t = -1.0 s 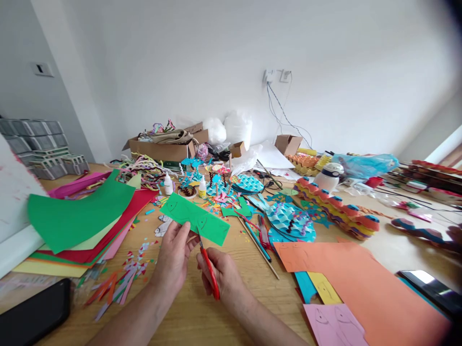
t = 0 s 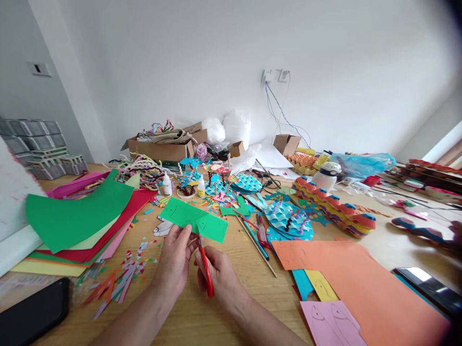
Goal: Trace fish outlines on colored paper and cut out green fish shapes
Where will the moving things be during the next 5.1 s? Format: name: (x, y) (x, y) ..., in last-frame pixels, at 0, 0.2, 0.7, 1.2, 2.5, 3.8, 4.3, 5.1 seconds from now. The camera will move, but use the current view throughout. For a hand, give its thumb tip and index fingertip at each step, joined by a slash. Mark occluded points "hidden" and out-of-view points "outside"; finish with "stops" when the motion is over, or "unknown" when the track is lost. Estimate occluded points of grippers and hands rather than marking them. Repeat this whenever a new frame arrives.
red-handled scissors: (205, 263) (206, 263) (206, 262) (206, 262) (228, 233) (236, 228) (234, 229) (229, 232)
green paper with fish outline: (194, 220) (195, 220) (190, 218) (191, 221) (180, 215) (203, 221) (194, 225) (204, 229)
small green paper offcut: hidden hidden hidden hidden (207, 242) (230, 257) stops
left hand: (196, 224)/(191, 229) (197, 225)/(191, 229) (197, 227)/(188, 231) (197, 228)/(192, 228) (187, 229)/(184, 224) (209, 224)/(207, 220) (201, 230)/(198, 227) (207, 233)/(208, 233)
right hand: (194, 247)/(198, 267) (195, 247)/(198, 267) (195, 247)/(200, 268) (195, 246)/(199, 268) (215, 243)/(221, 232) (225, 229)/(229, 223) (223, 230)/(230, 227) (214, 236)/(221, 229)

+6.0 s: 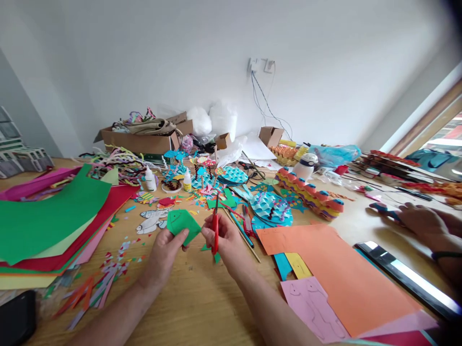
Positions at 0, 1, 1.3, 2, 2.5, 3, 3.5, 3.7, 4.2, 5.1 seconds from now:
red-handled scissors: (215, 228) (212, 231) (214, 231) (168, 283) (198, 245) (215, 231) (207, 242) (195, 256) stops
green paper with fish outline: (183, 226) (183, 225) (184, 226) (155, 216) (164, 220) (181, 229) (164, 215) (158, 214) (163, 217) (162, 218)
left hand: (189, 230)/(187, 233) (195, 234)/(190, 244) (182, 228)/(190, 230) (172, 213)/(162, 219) (178, 222)/(170, 224) (192, 232)/(186, 242) (184, 222)/(179, 228) (180, 219)/(177, 222) stops
right hand: (201, 230)/(207, 224) (195, 237)/(204, 227) (199, 233)/(206, 226) (160, 303)/(167, 280) (188, 249)/(194, 245) (200, 234)/(208, 226) (195, 234)/(200, 242) (182, 246)/(190, 258) (178, 248)/(186, 260) (182, 245)/(186, 262)

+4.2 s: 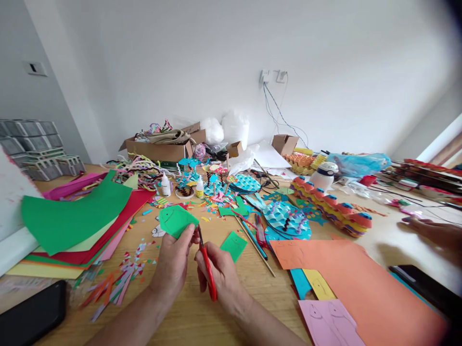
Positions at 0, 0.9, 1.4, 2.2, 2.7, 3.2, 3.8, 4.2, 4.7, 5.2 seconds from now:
green paper with fish outline: (178, 221) (178, 222) (177, 221) (179, 216) (181, 217) (181, 216) (182, 214) (182, 213) stops

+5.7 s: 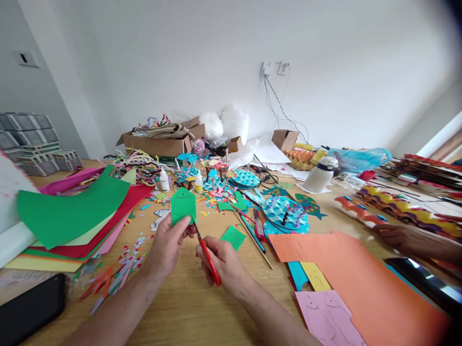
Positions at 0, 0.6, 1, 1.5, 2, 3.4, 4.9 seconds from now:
left hand: (192, 218)/(191, 219) (191, 217)/(189, 216) (191, 217)/(190, 217) (192, 218)/(190, 219) (192, 218)/(190, 217) (188, 214)/(187, 209) (190, 215)/(188, 209)

